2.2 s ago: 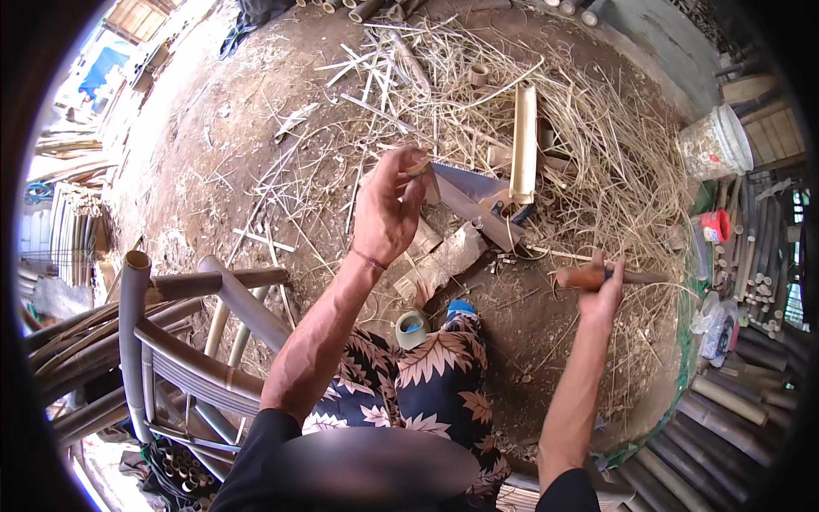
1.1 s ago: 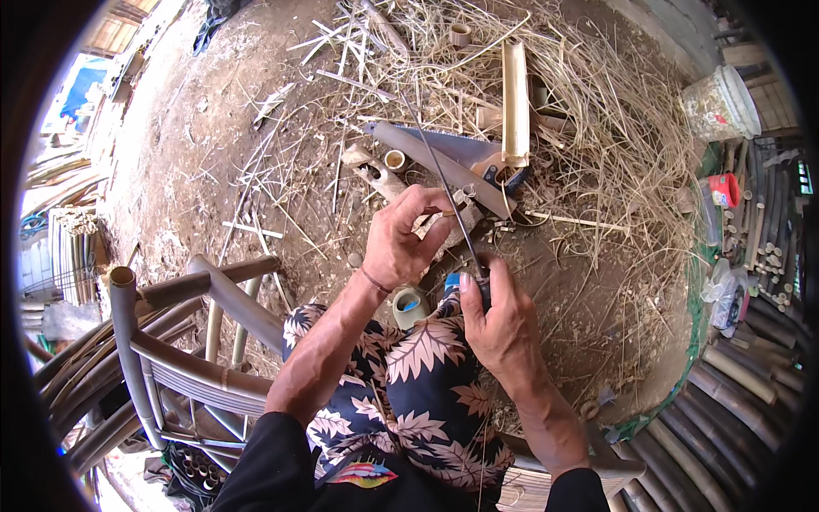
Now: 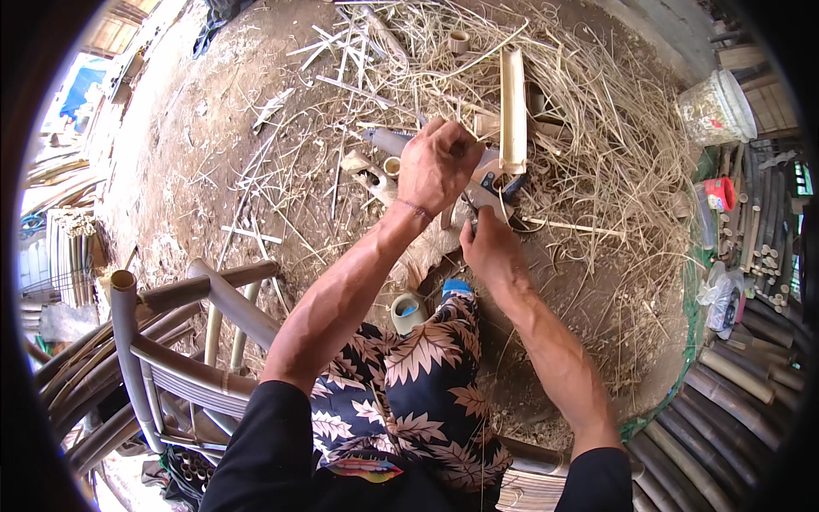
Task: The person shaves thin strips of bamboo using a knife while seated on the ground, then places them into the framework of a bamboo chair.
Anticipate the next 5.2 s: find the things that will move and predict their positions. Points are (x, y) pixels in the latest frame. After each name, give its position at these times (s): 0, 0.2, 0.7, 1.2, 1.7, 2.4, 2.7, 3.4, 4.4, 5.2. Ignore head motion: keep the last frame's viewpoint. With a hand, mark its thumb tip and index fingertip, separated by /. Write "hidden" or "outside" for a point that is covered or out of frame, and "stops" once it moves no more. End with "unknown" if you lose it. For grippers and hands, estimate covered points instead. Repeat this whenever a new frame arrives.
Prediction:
large knife with wooden handle: (466, 201) (460, 208) (450, 288) (466, 233) (456, 234) (454, 222) (455, 238) (501, 230) (336, 448) (439, 364)
thin bamboo strip: (448, 215) (448, 218) (383, 144) (405, 190) (407, 199) (408, 198) (405, 201) (399, 280) (331, 428) (341, 422)
left hand: (478, 146)/(465, 147) (476, 149)/(461, 149) (307, 103)/(314, 94) (335, 197)/(368, 209) (344, 238)/(374, 233) (358, 233)/(378, 236) (348, 225)/(379, 223) (390, 339)/(402, 329) (337, 476)/(355, 464) (337, 475)/(347, 462)
right hand: (467, 221)/(482, 226) (460, 230)/(472, 233) (466, 314)/(477, 319) (472, 265)/(480, 265) (461, 254)/(469, 254) (456, 243)/(465, 245) (458, 258)/(467, 260) (520, 302)/(538, 288) (360, 472)/(395, 450) (458, 426)/(477, 393)

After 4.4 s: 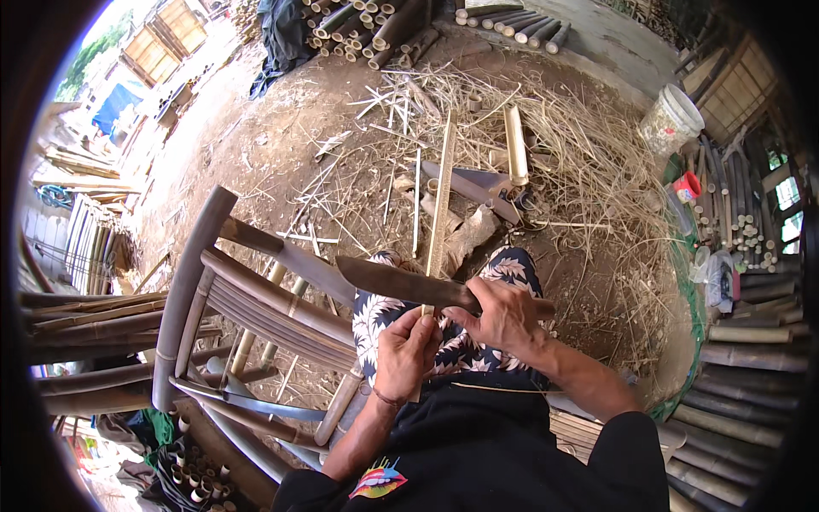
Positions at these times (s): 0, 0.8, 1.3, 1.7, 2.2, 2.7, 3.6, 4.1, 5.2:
large knife with wooden handle: (429, 291) (503, 192) (466, 222) (486, 196) (449, 270) (503, 195) (508, 197) (429, 255) (537, 118)
thin bamboo strip: (435, 250) (438, 256) (458, 246) (465, 278) (454, 234) (463, 281) (449, 307) (425, 260) (435, 286)
left hand: (427, 318)/(441, 313) (423, 329)/(430, 325) (445, 302)/(460, 290) (434, 350)/(449, 338) (446, 287)/(449, 289) (436, 351)/(442, 336) (425, 307)/(447, 301) (419, 311)/(423, 306) (409, 355)/(427, 339)
right hand: (450, 308)/(476, 294) (521, 222)/(526, 240) (487, 255)/(502, 258) (511, 223)/(517, 228) (470, 288)/(495, 286) (519, 219)/(537, 231) (488, 212)/(488, 222) (449, 280)/(476, 276) (546, 148)/(551, 176)

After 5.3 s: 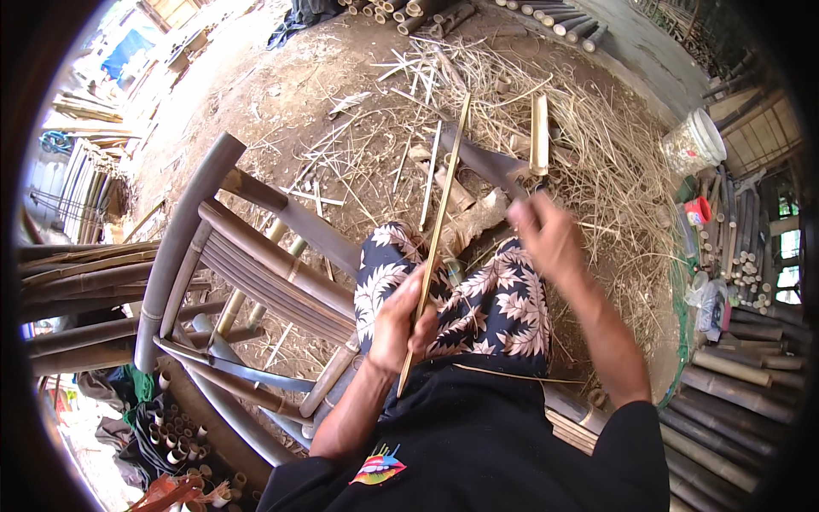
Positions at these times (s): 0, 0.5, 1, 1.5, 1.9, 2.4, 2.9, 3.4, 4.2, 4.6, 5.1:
large knife with wooden handle: (499, 177) (514, 157) (474, 192) (526, 119) (542, 185) (537, 194) (475, 186) (470, 190) (478, 198) (359, 306) (334, 358)
thin bamboo strip: (436, 237) (462, 288) (421, 235) (457, 286) (202, 330) (240, 318) (239, 315) (236, 332) (251, 315) (266, 310) (266, 311)
left hand: (412, 285)/(434, 271) (428, 328)/(452, 309) (409, 290)/(425, 279) (413, 364)/(429, 354) (257, 338)/(255, 333) (274, 331)/(300, 338) (261, 322)/(256, 334) (215, 297)/(193, 298) (216, 258)/(226, 278) (254, 232)/(219, 267) (253, 231)/(209, 270)
right hand: (520, 202)/(527, 212) (530, 192)/(540, 194) (499, 219)/(510, 215) (549, 153)/(557, 180) (548, 176)/(547, 204) (543, 192)/(546, 220) (485, 189)/(490, 218) (485, 192)/(491, 222) (490, 203)/(491, 232) (398, 354)/(382, 325) (348, 386)/(344, 361)

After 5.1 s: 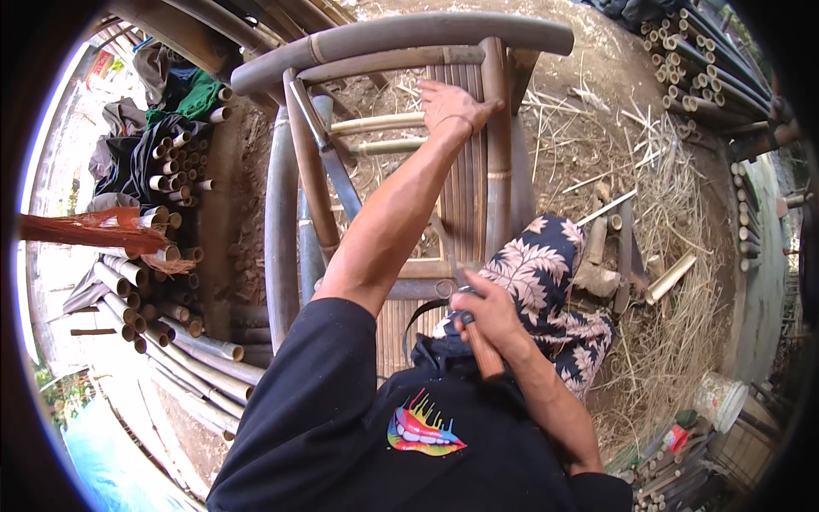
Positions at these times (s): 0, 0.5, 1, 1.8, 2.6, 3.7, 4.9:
large knife with wooden handle: (457, 273) (629, 326) (704, 355) (607, 363) (598, 298) (603, 280) (694, 285)
thin bamboo strip: (442, 173) (439, 172) (468, 172) stops
thin bamboo strip: (607, 207) (607, 207) (607, 207) (591, 213) (628, 253) (630, 267) (686, 263)
left hand: (498, 109)/(417, 84) (454, 210)/(431, 222) (584, 82)/(572, 50) (592, 215)/(589, 205) (628, 262)/(622, 261) (621, 274)/(624, 272) (664, 281)/(659, 280)
right hand: (450, 309)/(453, 281) (630, 371)/(637, 331) (688, 379)/(697, 361) (595, 373)/(591, 371) (595, 309)/(591, 311) (600, 293)/(595, 298) (687, 316)/(689, 314)

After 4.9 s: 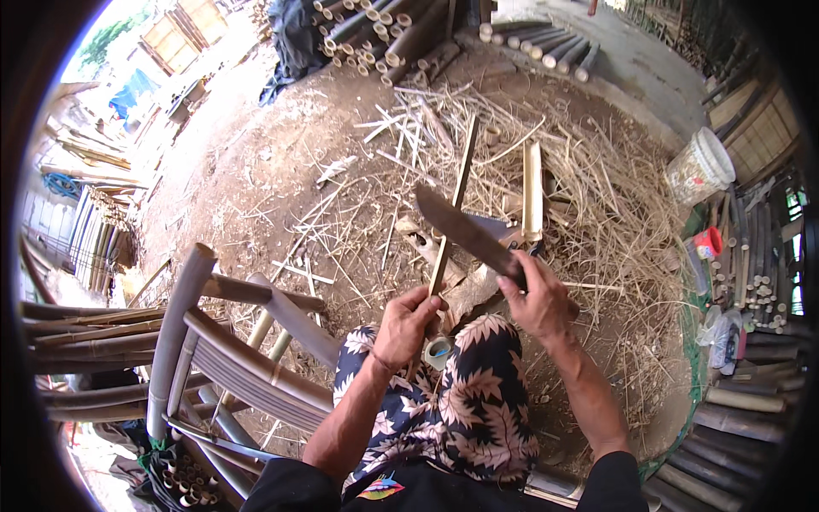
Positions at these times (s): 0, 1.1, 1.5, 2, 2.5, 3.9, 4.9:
large knife with wooden handle: (480, 243) (415, 369) (572, 203) (405, 351) (535, 241) (502, 307) (547, 241)
thin bamboo strip: (447, 243) (415, 353) (439, 405) (410, 387) (386, 407) (434, 401) (390, 409)
left hand: (437, 297)/(444, 291) (399, 407)/(418, 386) (388, 466)/(411, 444) (387, 411)/(410, 388) (356, 466)/(384, 448) (401, 438)/(425, 429) (367, 469)/(380, 460)
right hand: (503, 283)/(519, 260) (437, 410)/(468, 394) (575, 265)/(575, 284) (434, 394)/(468, 378) (541, 293)/(550, 305) (474, 324)/(476, 330) (551, 288)/(560, 304)

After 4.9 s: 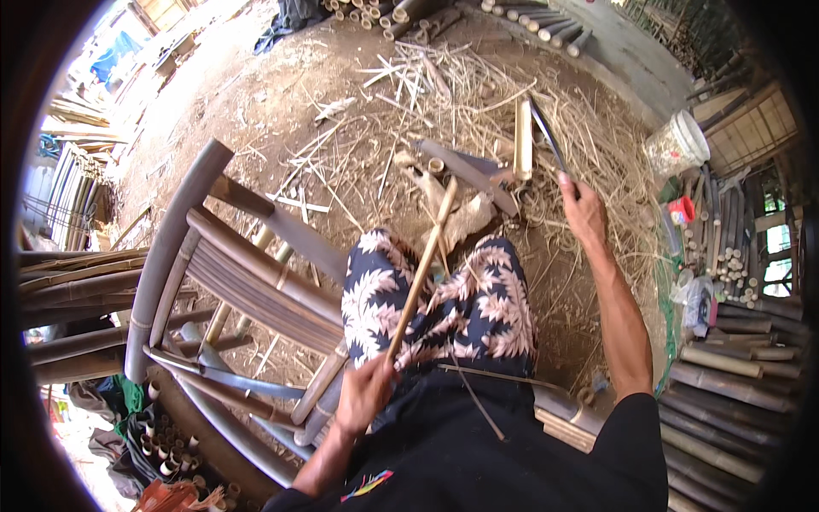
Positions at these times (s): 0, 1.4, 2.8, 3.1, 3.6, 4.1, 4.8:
large knife with wooden handle: (552, 143) (434, 233) (449, 199) (542, 171) (502, 221) (490, 213) (150, 277)
thin bamboo strip: (415, 292) (444, 254) (418, 296) (255, 317) (196, 374) (216, 338) (236, 329)
left hand: (392, 362)/(402, 355) (419, 287)/(439, 265) (404, 344)/(415, 341) (233, 371)/(245, 338) (200, 364)/(217, 367) (225, 334)/(242, 345) (240, 329)/(246, 340)
right hand: (557, 178)/(562, 201) (461, 260)/(489, 245) (480, 223)/(498, 228) (541, 171)/(547, 202) (509, 226)/(516, 250) (489, 220)/(499, 241) (163, 254)/(159, 257)

